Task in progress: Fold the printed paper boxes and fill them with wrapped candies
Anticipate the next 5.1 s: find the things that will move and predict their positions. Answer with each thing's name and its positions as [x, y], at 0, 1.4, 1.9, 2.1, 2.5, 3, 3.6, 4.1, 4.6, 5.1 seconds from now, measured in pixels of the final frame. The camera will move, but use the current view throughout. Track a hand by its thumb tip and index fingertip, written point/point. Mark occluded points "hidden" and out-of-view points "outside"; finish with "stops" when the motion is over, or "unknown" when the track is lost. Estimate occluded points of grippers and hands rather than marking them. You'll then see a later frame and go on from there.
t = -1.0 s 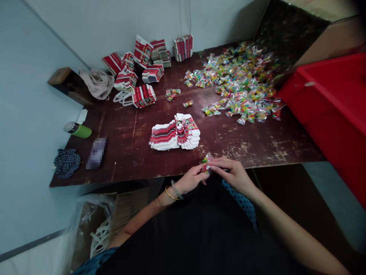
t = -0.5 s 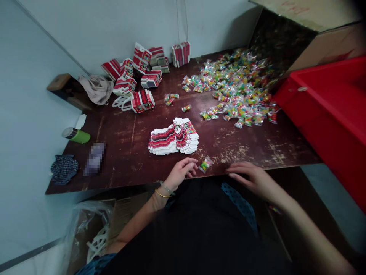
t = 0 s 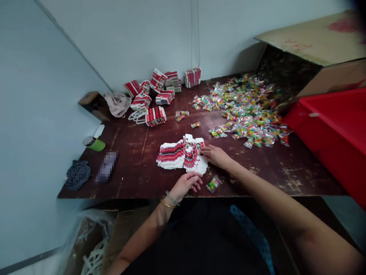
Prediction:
printed paper candy box: [200, 150] [208, 205] [215, 220] [212, 222] [206, 221] [208, 219] [190, 219] [209, 197] [210, 198] [209, 191]
left hand: [201, 178]/[203, 178] [221, 211]/[211, 209] [217, 221]/[217, 212] [209, 215]/[214, 215] [203, 209]/[200, 199] [206, 212]/[203, 198] [187, 221]/[190, 211] [219, 212]/[214, 197] [212, 194]/[216, 194] [214, 197]/[217, 189]
right hand: [205, 157]/[199, 154] [215, 202]/[219, 208] [219, 213]/[218, 210] [214, 214]/[213, 211] [206, 204]/[204, 205] [209, 202]/[207, 203] [215, 199]/[210, 191] [216, 186]/[217, 186] [215, 193]/[211, 190] [214, 188]/[208, 185]

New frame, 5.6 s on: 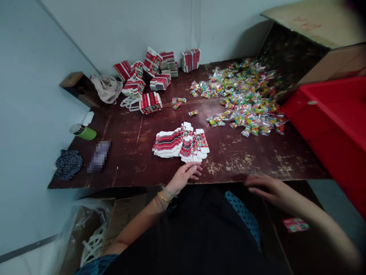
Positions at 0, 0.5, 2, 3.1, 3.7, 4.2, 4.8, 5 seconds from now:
printed paper candy box: [202, 141] [200, 141] [209, 204] [193, 181] [208, 182] [206, 183] [208, 180] [207, 185]
wrapped candy packet: hidden hidden hidden [229, 154] [209, 170] hidden hidden hidden
left hand: [199, 166]/[203, 165] [195, 162]/[201, 160] [207, 193]/[206, 194] [195, 188]/[196, 181] [213, 189]/[213, 175] [206, 172]/[213, 179] [212, 185]/[216, 178] [213, 183]/[215, 180]
right hand: [251, 187]/[244, 184] [204, 150]/[197, 147] [210, 194]/[208, 198] [223, 164]/[223, 152] [214, 170]/[210, 167] [213, 177]/[210, 173] [214, 173]/[208, 172] [213, 180]/[207, 173]

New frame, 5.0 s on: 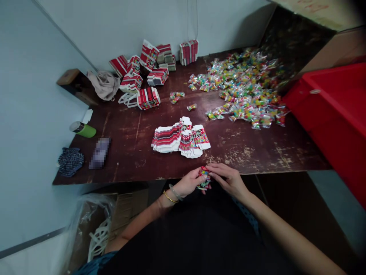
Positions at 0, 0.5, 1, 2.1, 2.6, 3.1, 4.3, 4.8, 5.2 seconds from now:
printed paper candy box: hidden [199, 137] [193, 161] [208, 193] [205, 198] [206, 198] hidden hidden hidden
small bunch of wrapped candies: [177, 97] [177, 97] [177, 97] [177, 97] [177, 97] [177, 97] [181, 90] hidden hidden
left hand: [210, 176]/[213, 173] [207, 170]/[210, 168] [196, 160]/[202, 156] [208, 189]/[210, 184] [206, 188]/[213, 181] [209, 197]/[210, 179] unknown
right hand: [211, 173]/[204, 167] [211, 147]/[204, 139] [204, 167]/[196, 161] [216, 184]/[215, 185] [206, 188]/[200, 189] [207, 188]/[202, 187] [178, 99]/[177, 96] [191, 86]/[192, 78] [202, 104]/[198, 97]

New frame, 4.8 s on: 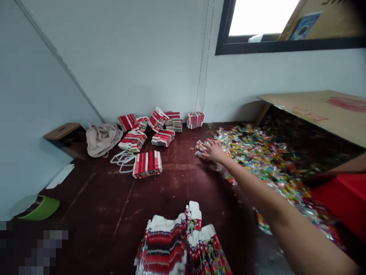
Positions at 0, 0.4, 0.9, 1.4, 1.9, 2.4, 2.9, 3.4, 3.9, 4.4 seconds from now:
right hand: [203, 156]/[203, 147] [216, 182]/[212, 171] outside outside outside outside outside outside outside outside

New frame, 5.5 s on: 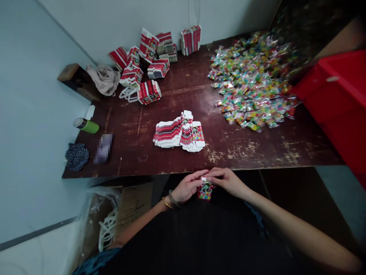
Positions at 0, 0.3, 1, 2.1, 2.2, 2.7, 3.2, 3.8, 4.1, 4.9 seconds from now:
printed paper candy box: [206, 189] [205, 191] [196, 167] [210, 169] [210, 170] [211, 165] [247, 183] hidden hidden hidden
printed paper candy box: hidden hidden hidden [197, 134] [197, 134] [197, 134] [197, 134] [193, 131] [193, 158] [204, 182]
left hand: [205, 183]/[210, 171] [206, 184]/[209, 173] [200, 173]/[201, 165] [209, 160]/[217, 167] [212, 165]/[219, 167] [216, 171]/[221, 164] [222, 172]/[226, 164] [191, 155]/[196, 155] [199, 168]/[203, 162] [218, 181]/[213, 178]
right hand: [206, 179]/[202, 179] [209, 189]/[201, 186] [226, 163]/[230, 146] [221, 162]/[216, 158] [216, 165]/[213, 162] [218, 162]/[214, 159] [250, 177]/[241, 171] [199, 138]/[194, 135] [200, 163]/[194, 158] [204, 179]/[205, 175]

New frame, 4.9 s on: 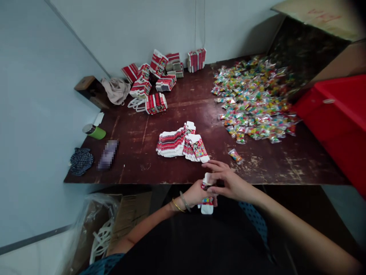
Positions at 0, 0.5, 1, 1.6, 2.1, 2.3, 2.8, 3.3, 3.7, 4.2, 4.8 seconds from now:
printed paper candy box: [208, 195] [213, 189] [216, 202] [211, 205] [210, 205] [207, 203] [208, 185] [211, 186] [208, 183] [208, 182] [228, 193]
wrapped candy packet: [236, 157] [236, 157] [236, 157] [236, 157] [236, 157] [236, 157] [220, 179] hidden hidden hidden hidden
left hand: [222, 195]/[217, 192] [216, 189]/[212, 178] [212, 198]/[215, 194] [211, 204]/[211, 183] [212, 204]/[213, 181] [206, 204]/[215, 185] [211, 193]/[211, 184] [212, 181]/[217, 186] [205, 172]/[215, 180] [209, 174]/[216, 178] [226, 194]/[228, 184]
right hand: [207, 191]/[208, 187] [216, 186]/[213, 182] [218, 195]/[214, 190] [210, 197]/[203, 194] [215, 206]/[205, 200] [228, 180]/[221, 170] [223, 183]/[221, 179] [221, 180]/[215, 174] [222, 180]/[217, 175] [215, 178]/[207, 173] [242, 191]/[234, 184]

